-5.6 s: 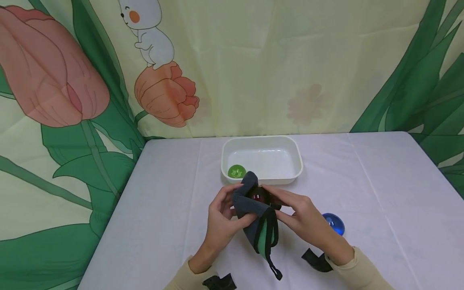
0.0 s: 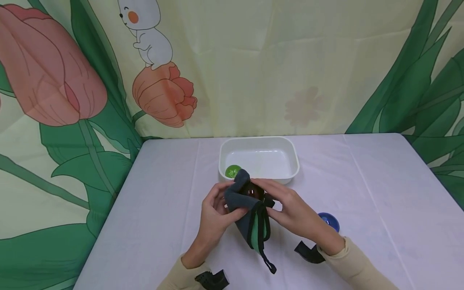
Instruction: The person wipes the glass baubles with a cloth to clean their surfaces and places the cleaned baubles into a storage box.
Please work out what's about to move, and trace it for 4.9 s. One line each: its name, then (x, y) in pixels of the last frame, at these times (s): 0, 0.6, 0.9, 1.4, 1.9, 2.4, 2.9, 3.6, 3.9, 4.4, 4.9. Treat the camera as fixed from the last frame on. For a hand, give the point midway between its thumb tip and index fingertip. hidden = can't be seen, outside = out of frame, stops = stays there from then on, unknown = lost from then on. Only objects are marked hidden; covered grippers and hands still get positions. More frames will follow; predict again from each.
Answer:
dark gray and green cloth: (247, 210) (242, 212) (241, 213) (240, 215) (239, 214) (238, 215) (238, 216) (239, 217) stops
red glass bauble: (252, 192) (247, 189) (251, 178) (258, 160) (256, 156) (255, 159) (256, 162) (258, 166) (257, 166) (257, 168) (264, 169)
left hand: (243, 196) (236, 196) (234, 198) (233, 200) (232, 200) (232, 201) (232, 202) (232, 203) stops
right hand: (259, 195) (259, 188) (263, 176) (268, 160) (266, 158) (265, 160) (265, 163) (264, 167) (264, 167) (266, 165) (270, 165)

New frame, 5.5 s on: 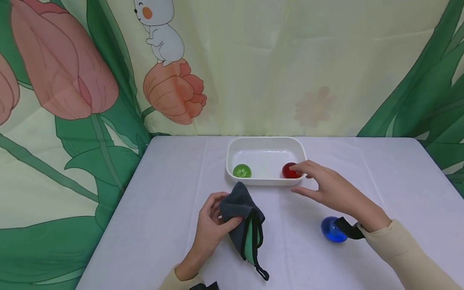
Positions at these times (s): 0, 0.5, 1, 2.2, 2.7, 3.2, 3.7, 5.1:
dark gray and green cloth: (244, 221) (245, 221) (245, 221) (243, 221) (244, 219) (246, 217) (254, 215) (263, 216)
blue glass bauble: (334, 230) (334, 230) (334, 230) (335, 230) (331, 220) (314, 209) (297, 204) (275, 196)
left hand: (238, 206) (240, 207) (241, 208) (237, 207) (239, 205) (242, 204) (250, 201) (261, 201)
right hand: (294, 182) (312, 207) (324, 227) (329, 232) (324, 222) (309, 211) (293, 205) (274, 194)

